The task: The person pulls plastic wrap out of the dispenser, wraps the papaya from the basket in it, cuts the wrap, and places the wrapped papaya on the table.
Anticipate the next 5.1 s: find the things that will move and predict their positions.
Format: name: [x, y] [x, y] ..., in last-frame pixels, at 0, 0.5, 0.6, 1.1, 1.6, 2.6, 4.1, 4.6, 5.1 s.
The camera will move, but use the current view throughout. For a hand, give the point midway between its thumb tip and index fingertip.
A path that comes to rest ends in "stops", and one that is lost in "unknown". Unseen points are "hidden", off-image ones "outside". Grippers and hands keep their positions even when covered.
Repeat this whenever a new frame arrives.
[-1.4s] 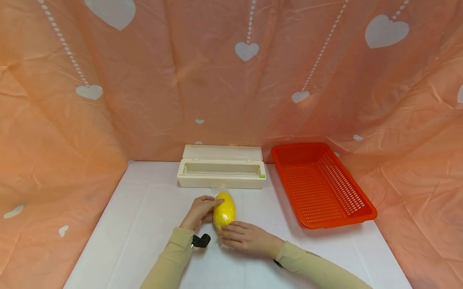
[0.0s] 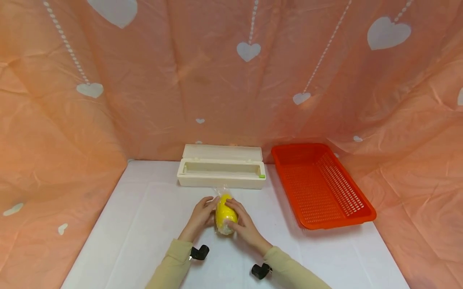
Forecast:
yellow papaya in plastic wrap: [226, 214] [227, 214] [227, 214] [227, 215] [227, 216] [227, 217] [223, 210] [223, 206] [224, 205]
left hand: [215, 200] [222, 214] [222, 215] [220, 214] [221, 212] [213, 212] [218, 197] [217, 194] [216, 193]
right hand: [223, 213] [225, 214] [225, 214] [223, 214] [224, 214] [228, 210] [239, 213] [228, 226] [224, 233]

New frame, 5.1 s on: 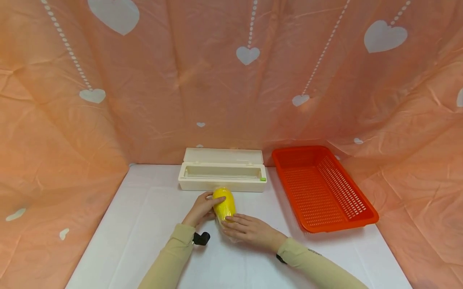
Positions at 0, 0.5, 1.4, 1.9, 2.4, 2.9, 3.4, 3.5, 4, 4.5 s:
left hand: [217, 196] [217, 196] [218, 197] [216, 197] [220, 206] [220, 207] [215, 207] [216, 206] [220, 203] [224, 206]
right hand: [226, 236] [227, 232] [225, 202] [226, 204] [227, 203] [225, 204] [233, 203] [230, 205] [231, 202] [240, 201]

